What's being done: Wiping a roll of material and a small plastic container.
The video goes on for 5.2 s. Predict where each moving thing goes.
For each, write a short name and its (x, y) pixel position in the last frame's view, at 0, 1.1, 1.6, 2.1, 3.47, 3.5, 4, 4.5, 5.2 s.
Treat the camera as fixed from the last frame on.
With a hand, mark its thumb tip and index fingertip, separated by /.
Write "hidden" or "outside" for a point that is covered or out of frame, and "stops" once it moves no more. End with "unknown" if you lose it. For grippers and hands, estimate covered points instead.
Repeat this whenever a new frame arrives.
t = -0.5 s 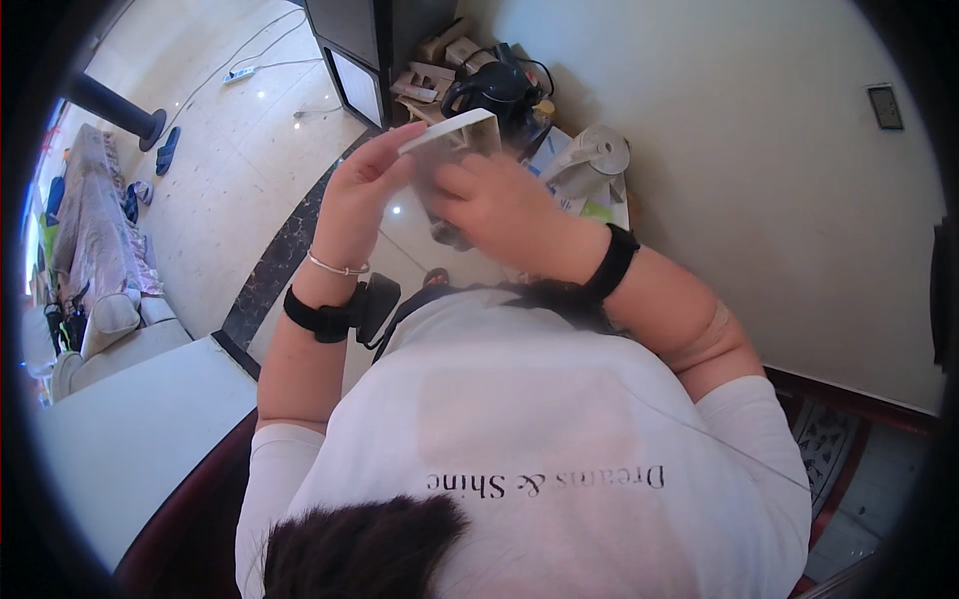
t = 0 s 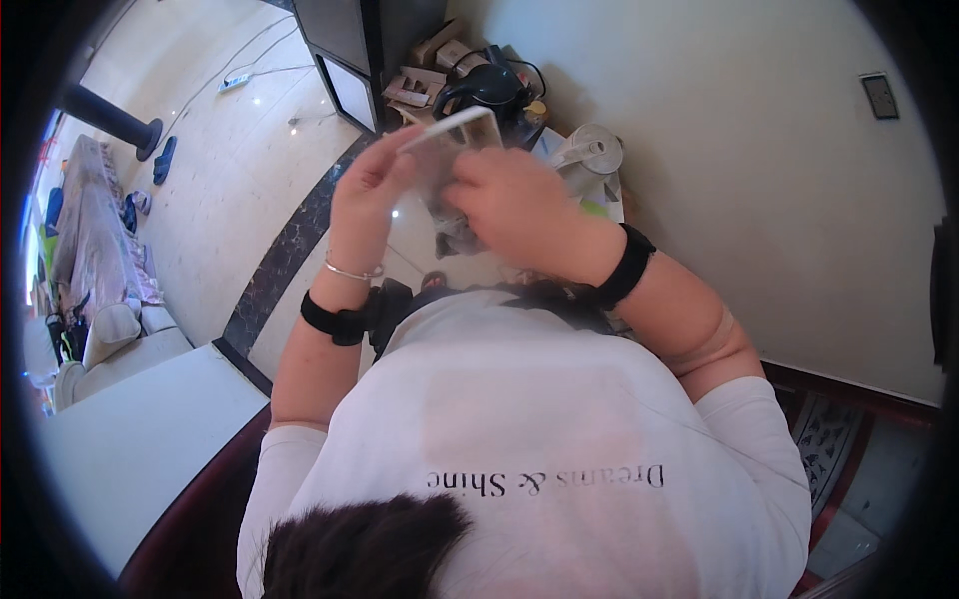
small white square plastic container: (450, 147) (454, 131) (445, 131) (434, 157) (446, 120) (450, 121) (431, 124) (421, 115) (436, 131)
gray cleaning cloth: (451, 226) (472, 210) (517, 146) (498, 132) (489, 194) (495, 191) (474, 198) (450, 199) (452, 161)
left hand: (410, 157)/(418, 133) (416, 140)/(419, 116) (429, 170)/(431, 115) (371, 131)/(439, 110) (406, 96)/(461, 103) (408, 99)/(460, 105) (388, 100)/(446, 100) (390, 98)/(438, 95) (414, 115)/(449, 116)
right hand: (469, 218)/(454, 206) (486, 202)/(476, 188) (517, 125)/(523, 97) (491, 141)/(490, 104) (478, 108)/(482, 92) (486, 106)/(490, 91) (457, 125)/(462, 98) (440, 120)/(437, 96) (456, 130)/(455, 105)

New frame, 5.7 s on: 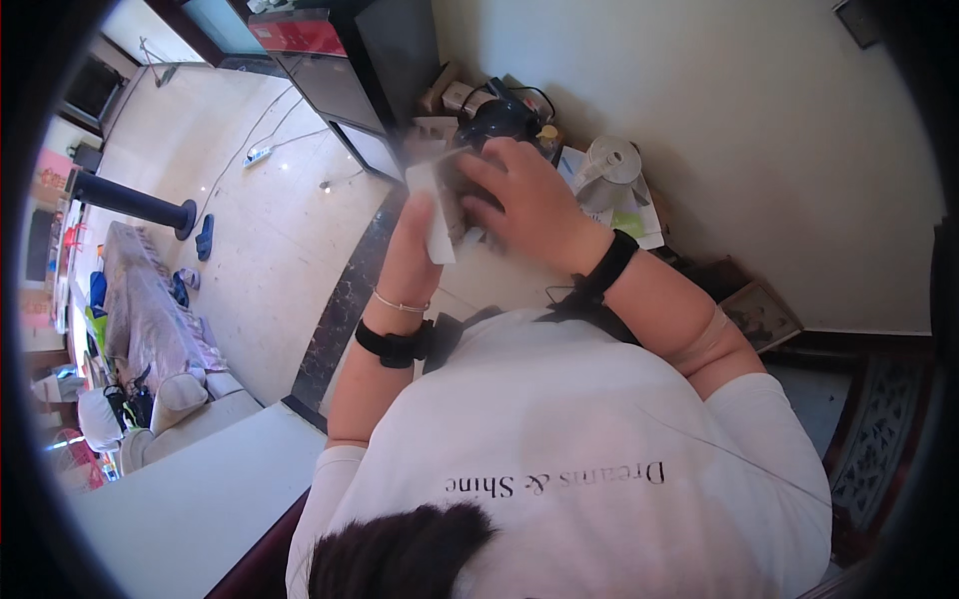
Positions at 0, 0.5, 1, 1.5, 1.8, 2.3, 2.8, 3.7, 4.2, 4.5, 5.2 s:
small white square plastic container: (444, 198) (447, 193) (441, 202) (421, 205) (407, 184) (394, 179) (420, 188) (534, 211) (613, 241) (607, 232) (603, 222)
gray cleaning cloth: (470, 202) (469, 221) (506, 254) (482, 263) (429, 222) (460, 247) (491, 273) (657, 238) (689, 361) (681, 372) (692, 360)
left hand: (406, 189)/(455, 177) (406, 180)/(453, 167) (389, 186)/(447, 175) (372, 186)/(432, 176) (358, 181)/(418, 162) (371, 193)/(397, 157) (400, 198)/(418, 170) (509, 179)/(541, 193) (604, 213)/(609, 227) (601, 210)/(601, 222) (589, 225)/(582, 233)
right hand: (473, 200)/(469, 162) (480, 240)/(471, 214) (483, 206)/(469, 183) (462, 234)/(452, 218) (453, 225)/(445, 209) (431, 230)/(428, 223) (453, 226)/(446, 218) (692, 215)/(689, 212) (708, 353)/(706, 356) (703, 366)/(706, 366) (711, 356)/(708, 358)

